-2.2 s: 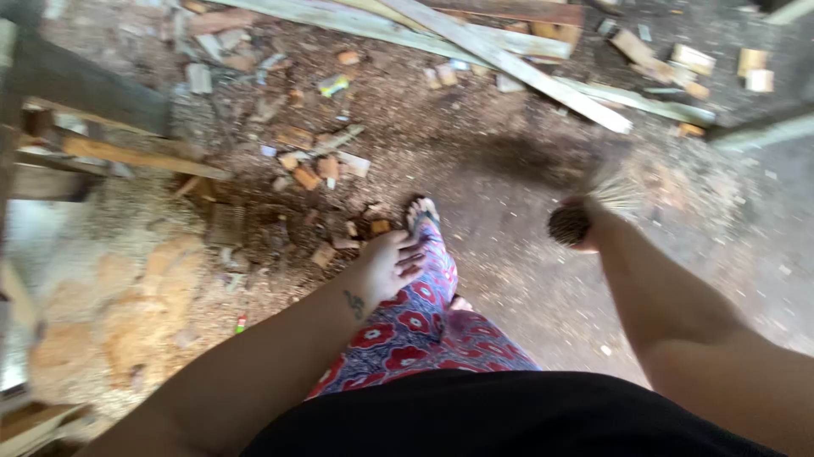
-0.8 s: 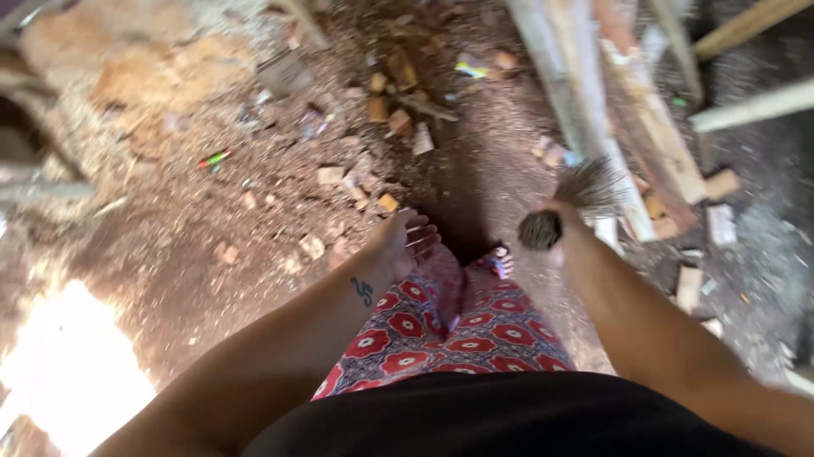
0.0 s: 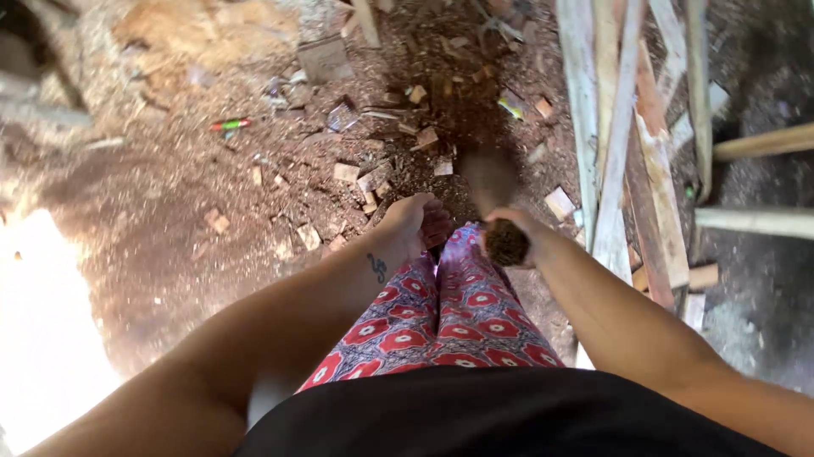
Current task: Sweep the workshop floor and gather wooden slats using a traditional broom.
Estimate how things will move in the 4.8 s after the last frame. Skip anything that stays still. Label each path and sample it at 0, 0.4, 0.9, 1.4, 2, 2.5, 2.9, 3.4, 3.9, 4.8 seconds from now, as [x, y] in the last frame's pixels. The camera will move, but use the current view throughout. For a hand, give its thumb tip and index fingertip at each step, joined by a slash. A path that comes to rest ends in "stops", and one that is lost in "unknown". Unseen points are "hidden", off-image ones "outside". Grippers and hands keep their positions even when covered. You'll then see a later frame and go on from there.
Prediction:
stick broom with black binding: [493, 203] [450, 209] [410, 266] [365, 309] [319, 288] [310, 267] [262, 325] [309, 262] [266, 312] [186, 319]
small orange wood block: [398, 214] [398, 214] [398, 214] [423, 174] [422, 165] stops
left hand: [429, 195]/[440, 208] [441, 229]/[461, 248] [413, 250]/[429, 264] [377, 306]/[399, 319] [332, 300]/[345, 318] [330, 271]/[345, 283] [275, 325]/[288, 333] [294, 314]/[306, 310] [270, 333]/[285, 341] [189, 341]/[206, 350]
right hand: [488, 216]/[478, 234] [453, 254]/[442, 273] [420, 253]/[423, 268] [382, 327]/[382, 350] [312, 330]/[299, 356] [329, 291]/[320, 309] [273, 333]/[264, 363] [297, 313]/[298, 304] [275, 333]/[261, 355] [194, 343]/[180, 362]

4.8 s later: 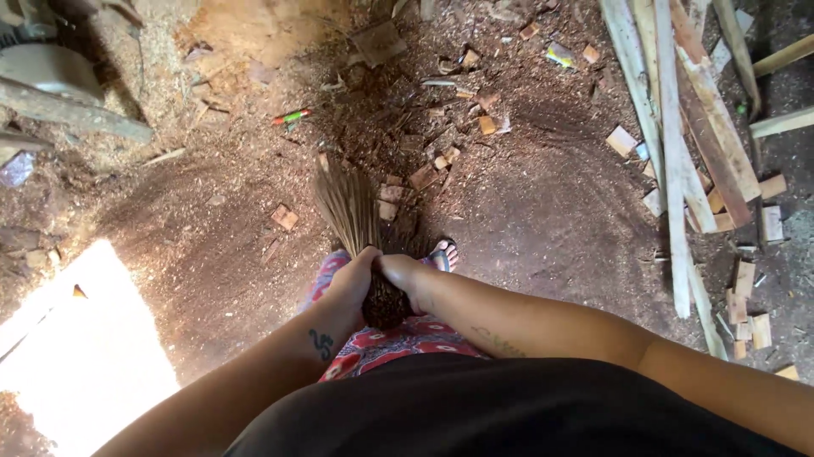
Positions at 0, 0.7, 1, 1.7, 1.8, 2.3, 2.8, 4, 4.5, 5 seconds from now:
stick broom with black binding: [361, 235] [322, 216] [246, 233] [304, 152] [269, 149] [297, 128] [323, 174] [371, 190] [383, 191] [440, 178]
green and red wrapper: [291, 117] [291, 117] [291, 117] [291, 117] [291, 117] [331, 121] [374, 125] [366, 113] stops
left hand: [376, 249]/[385, 263] [330, 222]/[346, 238] [259, 229]/[278, 247] [302, 175]/[309, 188] [276, 168]/[285, 181] [300, 127]/[303, 152] [326, 183]/[328, 204] [364, 189]/[369, 203] [389, 217]/[391, 226] [444, 189]/[434, 204]
right hand: [367, 264]/[356, 283] [331, 234]/[320, 256] [285, 223]/[274, 239] [298, 178]/[280, 188] [268, 177]/[247, 192] [285, 131]/[279, 146] [325, 200]/[311, 205] [380, 198]/[354, 215] [393, 201]/[367, 199] [445, 184]/[418, 189]

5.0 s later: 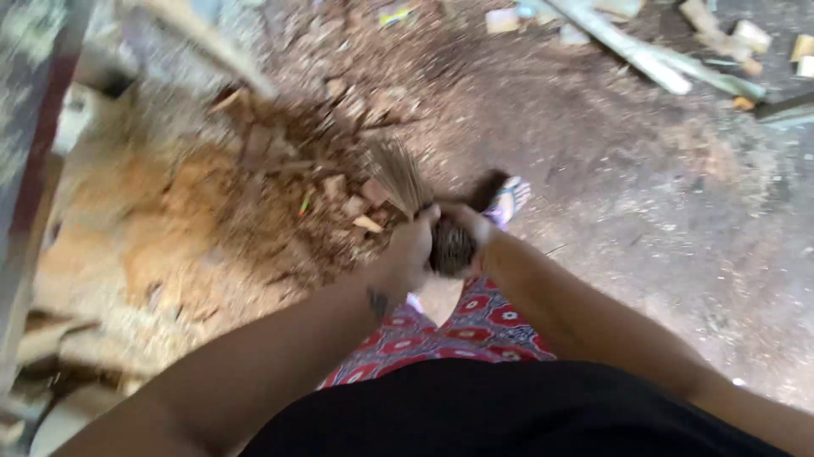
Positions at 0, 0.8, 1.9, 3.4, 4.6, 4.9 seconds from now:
stick broom with black binding: [421, 206] [524, 65] outside outside outside outside
yellow and blue wrapper: [394, 15] [394, 15] outside outside hidden hidden
left hand: [433, 211]/[437, 227] [534, 28]/[537, 49] outside outside outside [392, 27]/[405, 24]
right hand: [429, 206]/[414, 230] [536, 86]/[544, 103] outside outside outside outside

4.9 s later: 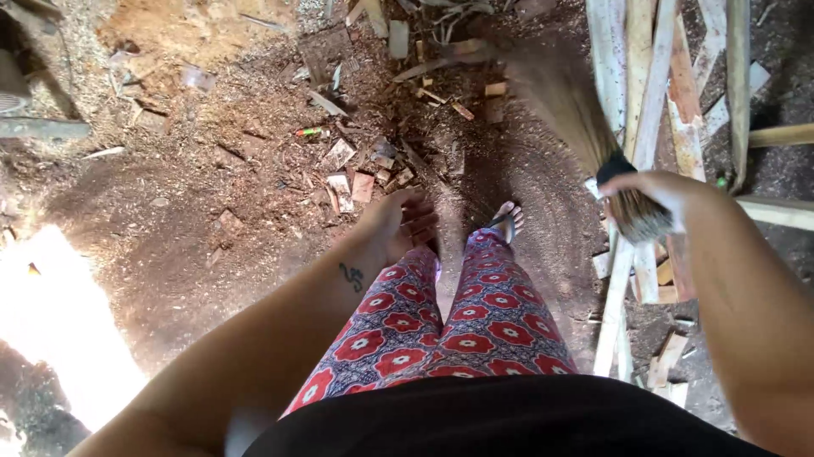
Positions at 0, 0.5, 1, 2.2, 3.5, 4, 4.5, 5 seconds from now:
stick broom with black binding: [589, 137] [443, 178] [445, 209] [478, 259] outside outside outside outside
tan wood block: hidden hidden hidden hidden [707, 453] [707, 453] [707, 453] [758, 429]
left hand: [417, 193]/[428, 201] [362, 210]/[379, 224] [338, 202]/[351, 215] [382, 224]/[389, 244] [664, 381]/[660, 400] [752, 424]/[734, 427] outside outside
right hand: [604, 195]/[612, 203] [462, 227]/[470, 240] [433, 240]/[445, 244] [467, 288]/[461, 292] outside outside outside outside

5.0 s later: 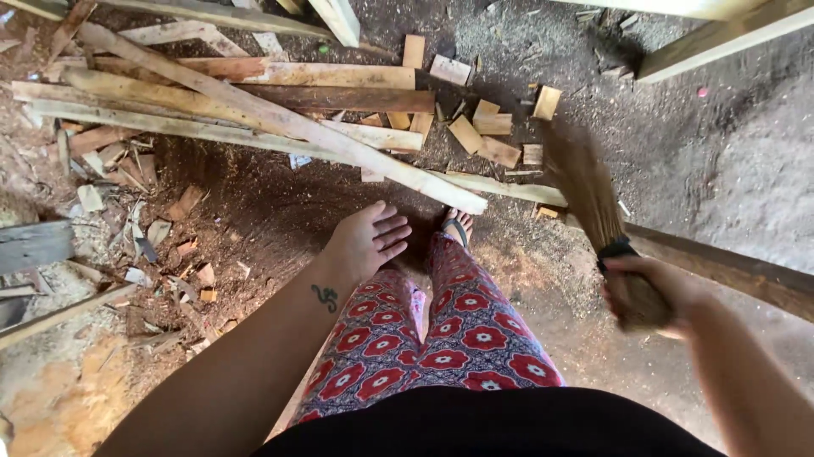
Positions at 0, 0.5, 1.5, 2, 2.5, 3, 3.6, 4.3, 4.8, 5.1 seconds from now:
stick broom with black binding: [602, 226] [601, 194] [608, 81] [495, 145] [483, 185] [413, 260] outside [86, 448] [99, 447] outside
tan wood block: [547, 103] [459, 74] stops
left hand: [380, 203]/[396, 211] [390, 202]/[407, 210] [384, 206]/[400, 211] [373, 211]/[392, 214] [375, 224]/[395, 225] [304, 299]/[327, 299] [40, 445]/[110, 406] outside outside outside
right hand: [609, 265]/[605, 280] [623, 235]/[619, 248] [581, 92]/[585, 97] [537, 195]/[543, 208] [527, 226]/[528, 236] [427, 280]/[430, 285] outside [134, 427]/[215, 379] [150, 389]/[206, 359] outside/[171, 429]

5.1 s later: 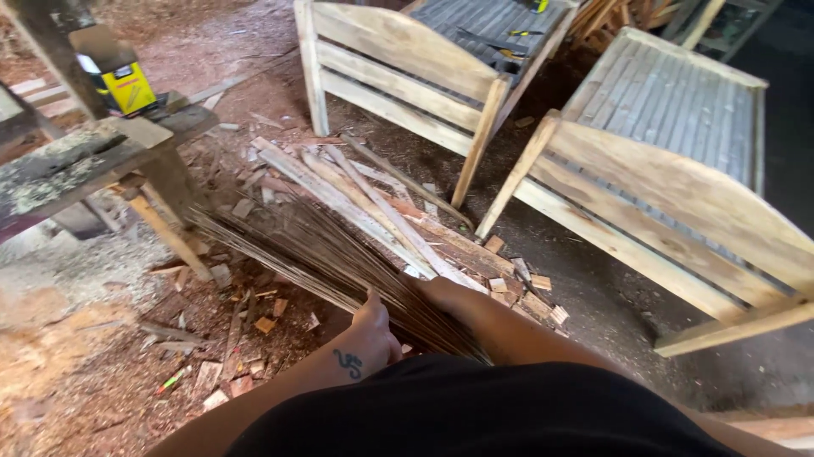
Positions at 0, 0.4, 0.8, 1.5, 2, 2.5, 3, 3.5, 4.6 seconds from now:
stick broom with black binding: [354, 282] [367, 278] [367, 286] [375, 286] [374, 284] [388, 279] [401, 265] [397, 255] [377, 250]
left hand: [367, 288]/[369, 327] [372, 284]/[405, 311] [383, 293]/[390, 331] [392, 290]/[396, 333] [390, 289]/[397, 328] [396, 282]/[403, 326] [418, 256]/[448, 288] [404, 261]/[423, 292] [400, 271]/[418, 300]
right hand: [403, 273]/[409, 301] [400, 282]/[414, 308] [424, 300]/[418, 302] [433, 305]/[426, 304] [436, 299]/[436, 310] [432, 283]/[437, 315] [434, 254]/[456, 280] [419, 273]/[441, 278] [412, 271]/[438, 287]

